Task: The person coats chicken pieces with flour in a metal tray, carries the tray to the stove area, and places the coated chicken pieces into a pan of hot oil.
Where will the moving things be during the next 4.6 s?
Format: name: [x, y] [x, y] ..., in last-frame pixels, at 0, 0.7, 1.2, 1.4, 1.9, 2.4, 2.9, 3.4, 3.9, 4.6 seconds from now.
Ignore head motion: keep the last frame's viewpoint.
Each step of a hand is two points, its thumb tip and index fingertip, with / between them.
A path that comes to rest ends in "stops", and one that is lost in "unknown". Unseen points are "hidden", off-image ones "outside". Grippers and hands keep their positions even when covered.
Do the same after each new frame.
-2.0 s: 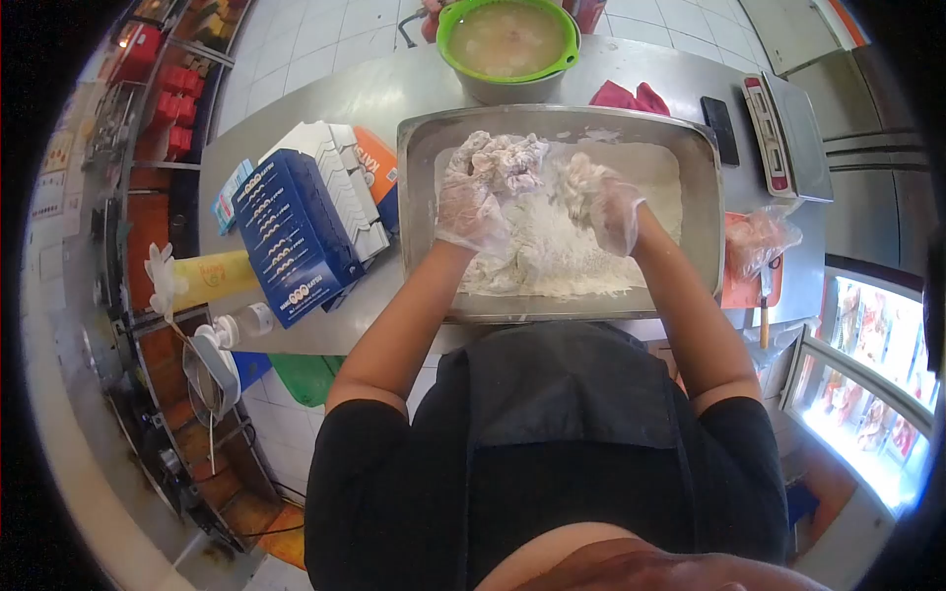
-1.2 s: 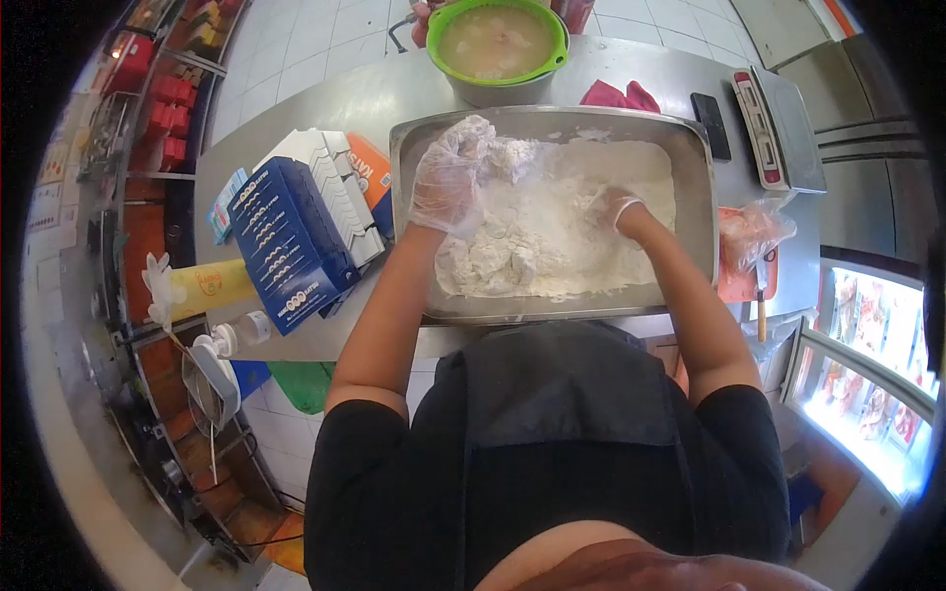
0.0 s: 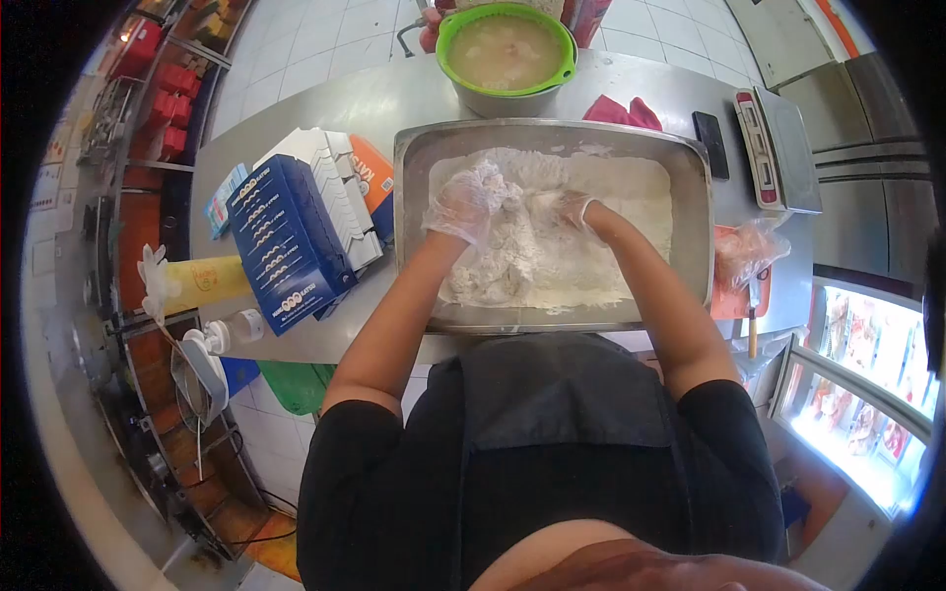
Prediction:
floured chicken piece: [547, 207] [530, 167] [511, 147] [490, 73] [468, 45] [454, 31] hidden hidden hidden hidden
floured chicken piece: [494, 183] [500, 160] [462, 173] [463, 171] [472, 174] [466, 153] [513, 29] hidden hidden hidden
left hand: [501, 187]/[494, 176] [509, 162]/[508, 158] [479, 178]/[471, 178] [479, 174]/[474, 176] [487, 179]/[481, 173] [483, 159]/[481, 159] [519, 21]/[513, 21] [527, 53]/[517, 52] [512, 49]/[504, 45] [477, 219]/[471, 215]
right hand: [543, 213]/[539, 210] [542, 184]/[548, 175] [516, 158]/[519, 158] [498, 83]/[494, 80] [474, 40]/[479, 31] [559, 130]/[555, 110] [640, 296]/[633, 273] [644, 302]/[637, 276] [642, 298]/[636, 273] [522, 276]/[524, 265]

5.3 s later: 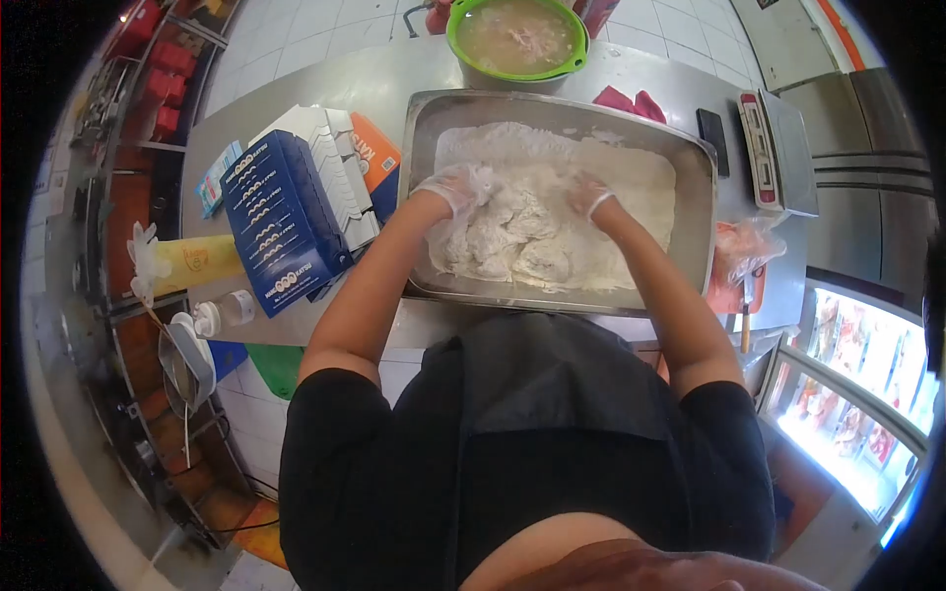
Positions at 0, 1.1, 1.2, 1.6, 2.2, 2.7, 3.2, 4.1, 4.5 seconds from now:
floured chicken piece: hidden hidden hidden hidden [578, 210] [576, 167] [579, 168] [586, 169] [588, 181]
floured chicken piece: hidden hidden hidden hidden [511, 198] [546, 161] [535, 158] [490, 149] [526, 154]
left hand: [474, 195]/[480, 180] [488, 190]/[489, 180] [487, 194]/[488, 183] [490, 205]/[490, 204] [505, 209]/[514, 202] [566, 170]/[559, 162] [548, 165]/[544, 158] [510, 155]/[513, 153] [538, 159]/[544, 159]
right hand: [566, 195]/[565, 190] [506, 235]/[512, 210] [502, 233]/[507, 213] [618, 204]/[620, 200] [594, 225]/[596, 222] [580, 196]/[580, 193] [604, 215]/[604, 215] [592, 197]/[596, 193] [597, 195]/[599, 192]

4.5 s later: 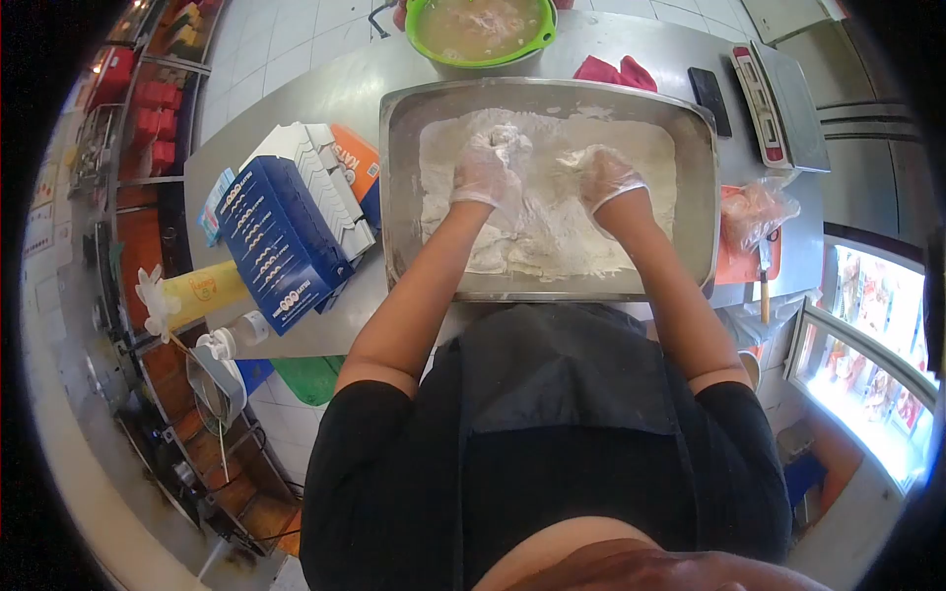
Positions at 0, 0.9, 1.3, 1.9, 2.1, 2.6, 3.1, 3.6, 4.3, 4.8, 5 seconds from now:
floured chicken piece: [573, 161] [548, 142] [520, 20] outside outside [505, 0] hidden hidden hidden hidden hidden
floured chicken piece: [504, 142] [458, 151] [452, 151] [468, 156] [471, 158] [474, 156] [460, 142] [449, 14] [451, 34] hidden hidden
left hand: [517, 145]/[525, 144] [464, 152]/[471, 152] [463, 151]/[464, 151] [471, 155]/[475, 152] [470, 159]/[477, 158] [470, 160]/[477, 156] [459, 144]/[468, 148] outside [425, 4]/[421, 3] [439, 24]/[423, 18] [445, 14]/[428, 8]
right hand: [584, 175]/[587, 172] [583, 151]/[579, 141] [563, 6]/outside outside outside outside [552, 51]/[531, 41] [659, 261]/[647, 240] [665, 275]/[657, 252] stops

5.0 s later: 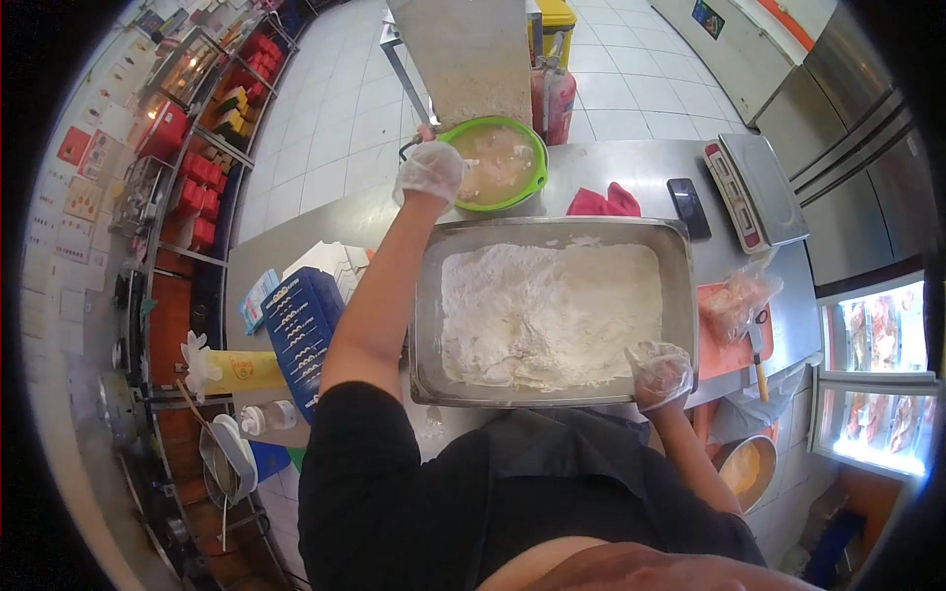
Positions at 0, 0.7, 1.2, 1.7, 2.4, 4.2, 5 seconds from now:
green plastic colander: [492, 163] [492, 163] [492, 163] [489, 163] [491, 147] [479, 123] [485, 137]
pile of wet chicken pieces: hidden [486, 165] [486, 165] [479, 163] [483, 154] [472, 124] [474, 147]
left hand: [458, 165]/[446, 158] [513, 273]/[539, 268] [469, 281]/[489, 262] [407, 146]/[414, 168] [426, 135]/[424, 128] [404, 121]/[399, 107] [411, 134]/[412, 135]
right hand: [644, 374]/[636, 354] [507, 289]/[504, 271] [535, 165]/[544, 178] [528, 164]/[535, 187] [538, 131]/[534, 149] [530, 108]/[533, 101] [539, 123]/[538, 130]

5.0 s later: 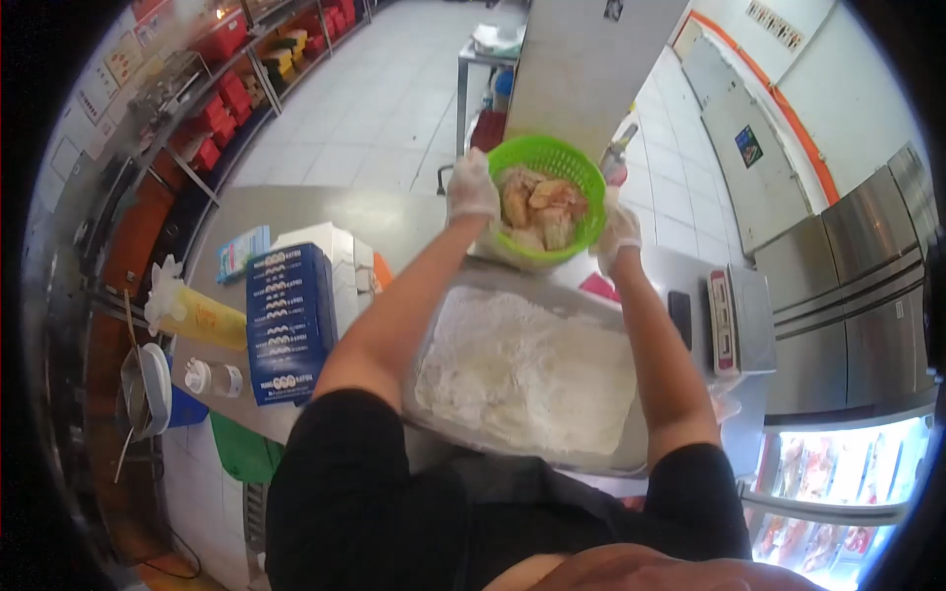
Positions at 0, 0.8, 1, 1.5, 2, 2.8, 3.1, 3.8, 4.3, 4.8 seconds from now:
green plastic colander: [542, 197] [610, 358] [613, 358] [623, 357] [575, 236] [525, 223] stops
pile of wet chicken pieces: [541, 207] [614, 384] [619, 401] [602, 399] stops
floured chicken piece: hidden hidden hidden hidden hidden hidden hidden [529, 347] [553, 339] [534, 340]
left hand: [483, 165]/[481, 166] [558, 368]/[546, 368] [553, 373]/[549, 372] [571, 363]/[572, 359] [529, 258]/[533, 255] [467, 377]/[463, 368] [476, 400]/[469, 386] [517, 347]/[520, 335] [522, 353]/[524, 334] [499, 351]/[494, 346]
right hand: [600, 207]/[594, 212] [656, 396]/[657, 389] [654, 410]/[653, 398] [662, 399]/[659, 390] [643, 421]/[646, 403] [526, 414]/[517, 399] [505, 412]/[509, 404] [535, 360]/[530, 355] [554, 351]/[549, 340] [547, 348]/[548, 333]

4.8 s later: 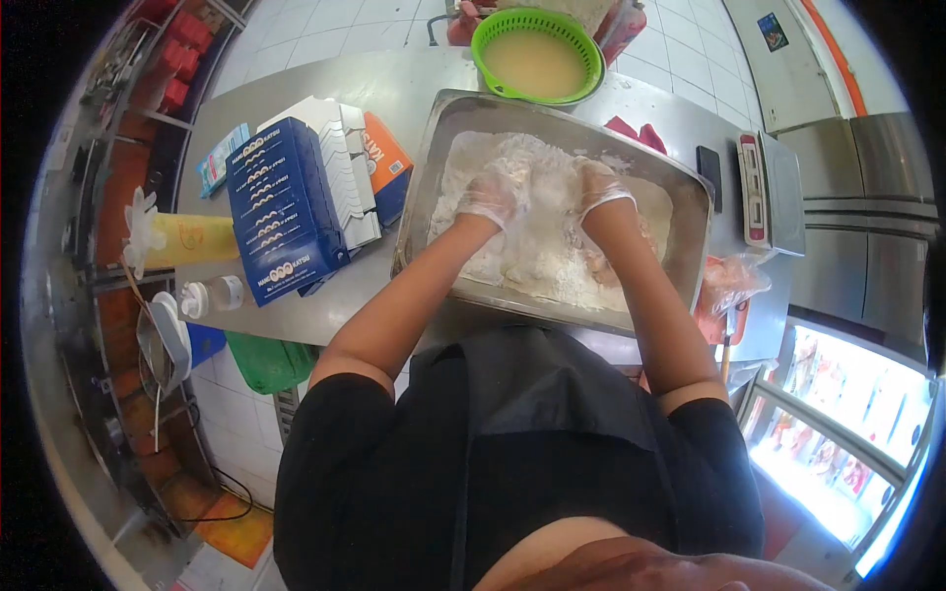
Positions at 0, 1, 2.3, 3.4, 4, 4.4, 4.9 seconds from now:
floured chicken piece: [559, 180] [545, 65] hidden hidden hidden hidden hidden
floured chicken piece: hidden hidden hidden [517, 251] [551, 201] [635, 196] [632, 205]
floured chicken piece: hidden hidden hidden [497, 243] [528, 190] [589, 174] [601, 180]
left hand: [518, 198]/[511, 193] [506, 190]/[509, 177] [483, 218]/[481, 209] [478, 247]/[476, 239] [517, 201]/[515, 193] [581, 201]/[580, 195] [592, 207]/[594, 196]
right hand: [575, 188]/[575, 173] [540, 59]/[536, 52] [573, 290]/[567, 281] [529, 264]/[534, 260] [559, 214]/[560, 217] [647, 206]/[645, 203] [645, 210]/[645, 212]

